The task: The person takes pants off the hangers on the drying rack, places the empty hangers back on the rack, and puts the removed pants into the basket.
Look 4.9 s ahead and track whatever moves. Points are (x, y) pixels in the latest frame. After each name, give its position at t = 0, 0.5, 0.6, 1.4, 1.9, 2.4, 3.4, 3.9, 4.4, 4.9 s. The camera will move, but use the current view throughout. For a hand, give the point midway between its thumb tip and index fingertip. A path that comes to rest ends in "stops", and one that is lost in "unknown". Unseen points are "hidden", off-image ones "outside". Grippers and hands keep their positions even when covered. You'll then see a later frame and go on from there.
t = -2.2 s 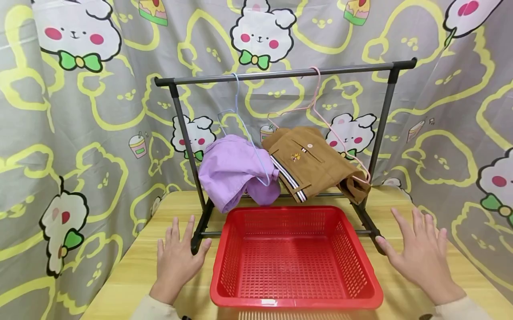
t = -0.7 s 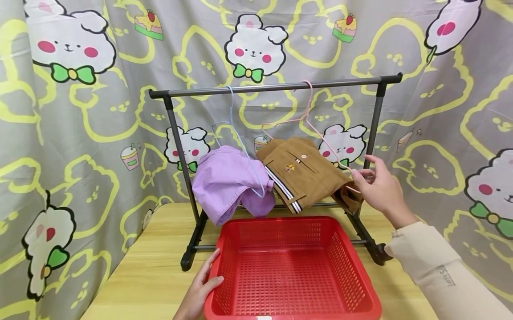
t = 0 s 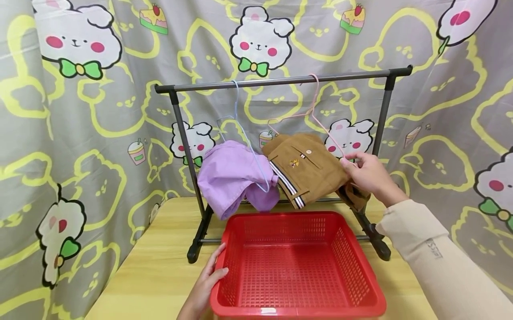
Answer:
pink wire hanger: (313, 115) (313, 114) (313, 115) (314, 116) (314, 116) (318, 115) (325, 109) (327, 108) (333, 107) (337, 106)
brown pants with striped waistband: (309, 168) (310, 168) (309, 169) (308, 169) (307, 168) (310, 168) (314, 163) (316, 163) (320, 163) (323, 164)
right hand: (345, 160) (344, 161) (343, 160) (347, 159) (347, 157) (350, 157) (356, 153) (362, 154) (367, 155) (373, 155)

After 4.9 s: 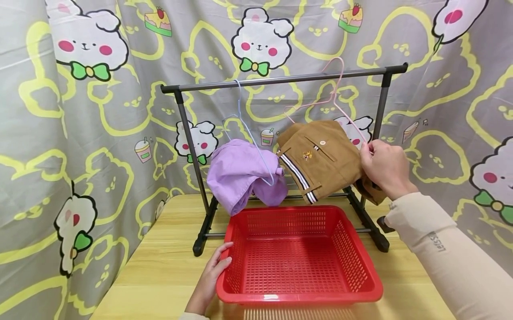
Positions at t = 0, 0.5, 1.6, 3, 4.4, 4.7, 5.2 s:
pink wire hanger: (334, 103) (336, 101) (343, 102) (347, 111) (343, 122) (343, 125) (342, 128)
brown pants with striped waistband: (322, 158) (323, 158) (329, 160) (333, 169) (336, 180) (336, 183) (336, 185)
left hand: (230, 252) (230, 252) (230, 251) (230, 251) (220, 238) (229, 229) (249, 221)
right hand: (369, 149) (373, 148) (384, 152) (390, 162) (391, 172) stops

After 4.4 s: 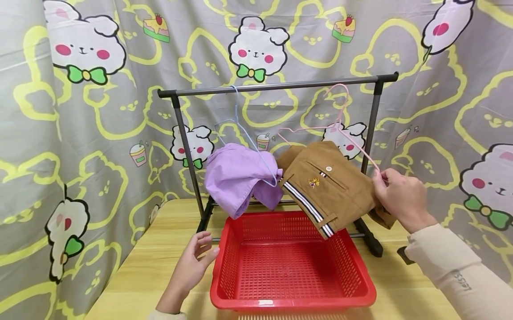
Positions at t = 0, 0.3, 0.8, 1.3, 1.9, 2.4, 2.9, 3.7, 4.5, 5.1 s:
pink wire hanger: (337, 128) (337, 130) (336, 134) (335, 135) (334, 138) (333, 139) (334, 139) (336, 138) stops
brown pants with striped waistband: (330, 185) (330, 187) (330, 190) (329, 192) (330, 194) stops
left hand: (215, 242) (224, 233) (244, 225) (264, 219) (287, 216) (297, 212) (305, 199) (308, 200) (315, 198) (315, 193)
right hand: (383, 177) (382, 178) (383, 180) (383, 182) (383, 185) (382, 187) (382, 187) (385, 187) (387, 188) (388, 189)

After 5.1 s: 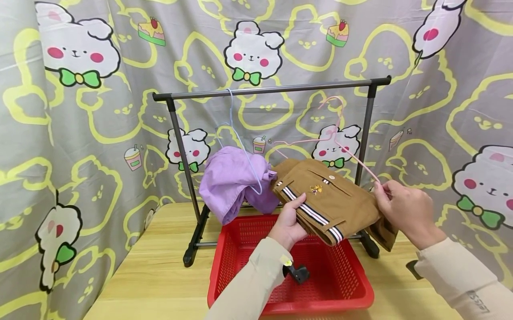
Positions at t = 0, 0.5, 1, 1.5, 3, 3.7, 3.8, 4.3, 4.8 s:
pink wire hanger: (334, 140) (335, 143) (336, 142) (340, 142) (340, 148) (343, 152) stops
left hand: (312, 195) (311, 192) (310, 190) (310, 188) (308, 186) stops
right hand: (384, 191) (382, 188) (384, 194) (382, 199) (379, 200) (376, 205) (376, 205) (375, 208) (374, 210)

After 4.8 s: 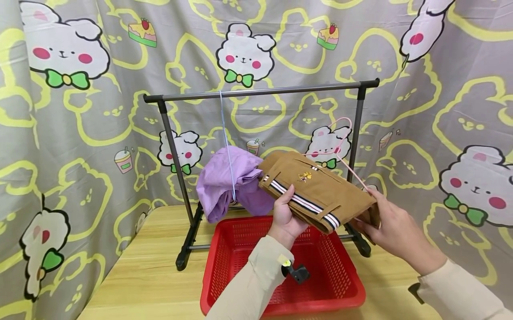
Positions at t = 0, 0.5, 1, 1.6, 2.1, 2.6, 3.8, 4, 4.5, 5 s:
pink wire hanger: (337, 156) (338, 155) (340, 154) (341, 152) (349, 154) (350, 152) (358, 148) (360, 148) (354, 151) (354, 155)
brown pants with striped waistband: (317, 188) (315, 188) (315, 188) (314, 188) (315, 189) (314, 188) (312, 193) (311, 194) (309, 200) (307, 205)
left hand: (300, 184) (297, 183) (296, 182) (295, 183) (295, 184) (292, 182) (287, 184) (286, 184) (283, 187) (281, 190)
right hand: (365, 210) (363, 206) (372, 207) (380, 212) (384, 215) (388, 216) (397, 210) (398, 209) (400, 204) (401, 205)

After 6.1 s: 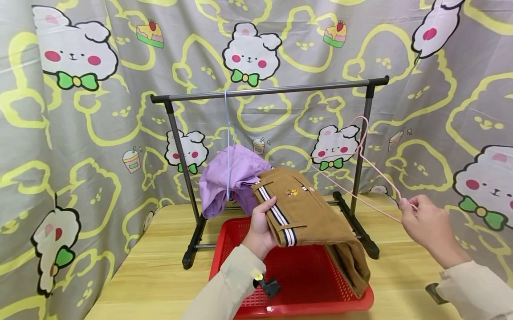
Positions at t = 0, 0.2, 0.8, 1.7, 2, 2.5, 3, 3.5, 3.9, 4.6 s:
brown pants with striped waistband: (309, 211) (306, 212) (301, 215) (298, 222) (296, 224) (294, 229) (291, 236) (291, 243) (289, 251) (289, 253)
left hand: (282, 197) (280, 197) (277, 200) (270, 207) (269, 210) (265, 215) (262, 223) (260, 229) (261, 236) (256, 230)

